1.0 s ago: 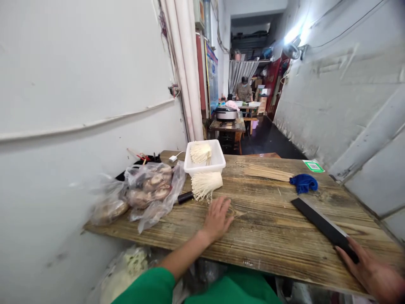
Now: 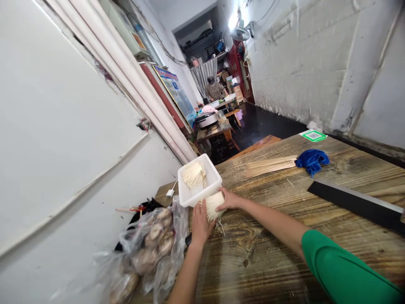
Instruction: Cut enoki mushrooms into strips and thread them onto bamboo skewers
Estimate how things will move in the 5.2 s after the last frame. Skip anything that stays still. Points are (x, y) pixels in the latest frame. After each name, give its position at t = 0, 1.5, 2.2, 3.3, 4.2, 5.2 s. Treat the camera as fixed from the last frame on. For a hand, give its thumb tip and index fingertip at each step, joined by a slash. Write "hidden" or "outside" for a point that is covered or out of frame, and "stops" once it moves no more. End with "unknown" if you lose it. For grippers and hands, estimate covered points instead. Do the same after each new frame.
black cleaver: (364, 207) (386, 203) (341, 246) (327, 238) (308, 222) (286, 222)
enoki mushroom bunch: (213, 207) (292, 218) (279, 208) (277, 205) (273, 202) (265, 202)
left hand: (213, 217)/(204, 199) (287, 201)/(285, 183) (299, 220)/(296, 196) (297, 218)/(291, 193) (294, 213)/(287, 189) (280, 202)/(272, 182)
right hand: (217, 198)/(217, 191) outside/(403, 226) (354, 254)/(350, 265) (336, 252)/(337, 265) (312, 233)/(316, 243) (285, 229)/(287, 232)

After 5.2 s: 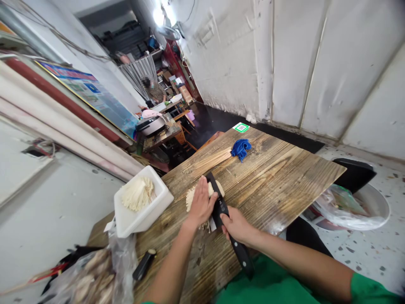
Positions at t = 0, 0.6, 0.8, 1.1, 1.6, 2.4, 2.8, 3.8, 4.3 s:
black cleaver: (220, 208) (200, 185) (234, 176) (256, 176) (298, 170) (239, 202) stops
enoki mushroom bunch: (197, 198) (210, 199) (210, 199) (210, 199) (210, 199) (202, 197) stops
enoki mushroom slice: hidden (178, 164) (213, 164) (237, 166) (248, 170) (244, 170) stops
left hand: (214, 192)/(206, 176) (196, 164)/(185, 147) (228, 160)/(222, 151) (252, 162)/(245, 155) (249, 164)/(241, 154) (219, 192)/(213, 178) (220, 193)/(214, 179) unknown
right hand: (219, 214)/(220, 216) (203, 191)/(203, 194) (230, 176)/(228, 182) (252, 177)/(250, 183) (297, 183)/(299, 193) (241, 208)/(246, 214) (242, 208)/(247, 214) stops

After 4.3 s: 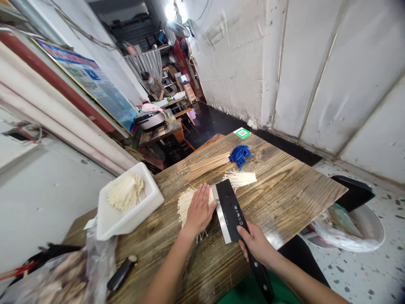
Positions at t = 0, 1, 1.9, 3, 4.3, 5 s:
black cleaver: (232, 216) (221, 206) (211, 213) (262, 192) (225, 206) (221, 208)
left hand: (215, 202)/(210, 186) (213, 201)/(207, 184) (206, 199)/(199, 184) (254, 176)/(248, 167) (202, 200)/(200, 185) (204, 196)/(202, 182)
right hand: (235, 225)/(239, 232) (223, 217)/(227, 221) (211, 220)/(209, 221) (263, 195)/(261, 202) (229, 214)/(233, 220) (225, 216)/(229, 221)

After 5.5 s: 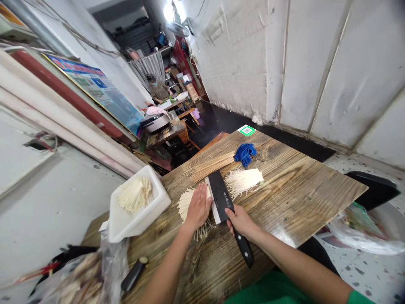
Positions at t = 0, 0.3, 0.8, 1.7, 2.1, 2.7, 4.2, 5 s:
black cleaver: (221, 201) (224, 213) (218, 212) (188, 200) (257, 188) (284, 189) (224, 202) (215, 200)
enoki mushroom bunch: (192, 205) (191, 206) (189, 207) (200, 212) (200, 212) (200, 212) (193, 204) (190, 205)
enoki mushroom slice: hidden hidden hidden (161, 172) (234, 178) (243, 181) stops
left hand: (210, 198)/(207, 184) (210, 199)/(207, 185) (209, 198)/(205, 184) (186, 182)/(171, 151) (257, 175)/(248, 164) (206, 177)/(203, 167) (208, 196)/(205, 183) (206, 195)/(203, 183)
right hand: (224, 210)/(227, 214) (227, 220)/(229, 224) (221, 220)/(220, 224) (190, 215)/(192, 220) (256, 189)/(254, 196) (286, 204)/(288, 212) (231, 212)/(233, 216) (219, 206)/(218, 211)

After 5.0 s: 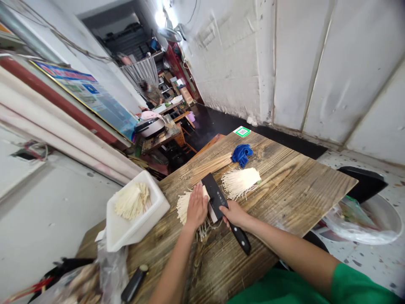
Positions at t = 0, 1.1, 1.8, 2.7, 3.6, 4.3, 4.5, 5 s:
black cleaver: (215, 201) (165, 208) (266, 181) (231, 208) (221, 219) stops
enoki mushroom bunch: (190, 208) (204, 221) (204, 221) (194, 218) (187, 230) (187, 227) stops
enoki mushroom slice: hidden (144, 190) (235, 181) (241, 182) stops
left hand: (206, 197)/(203, 185) (155, 197)/(144, 173) (256, 177)/(247, 167) (204, 216)/(202, 193) (206, 211)/(199, 196) (205, 211)/(199, 196) unknown
right hand: (219, 207)/(219, 212) (172, 223)/(173, 229) (270, 187)/(269, 193) (237, 218)/(239, 222) (228, 229)/(229, 234) stops

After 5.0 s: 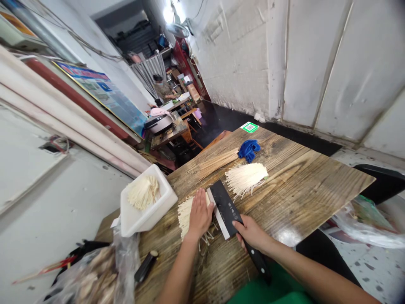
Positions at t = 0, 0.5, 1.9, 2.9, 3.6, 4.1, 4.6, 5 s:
black cleaver: (225, 213) (217, 204) (184, 200) (298, 170) (242, 219) (243, 218) (240, 215) (231, 206)
enoki mushroom bunch: (192, 216) (188, 216) (173, 269) (173, 269) (183, 224) (190, 218) (193, 217) (195, 213)
enoki mushroom slice: hidden hidden (162, 194) (245, 176) stops
left hand: (211, 203)/(205, 190) (210, 202)/(203, 189) (179, 188)/(167, 170) (261, 167)/(250, 156) (210, 214)/(213, 210) (199, 217)/(201, 216) (177, 220)/(172, 212) (210, 217)/(203, 190)
right hand: (232, 222)/(234, 226) (225, 215)/(227, 218) (189, 216)/(190, 219) (293, 181)/(296, 190) (246, 227)/(253, 229) (251, 223)/(254, 228) (245, 222)/(250, 227) (237, 216)/(240, 219)

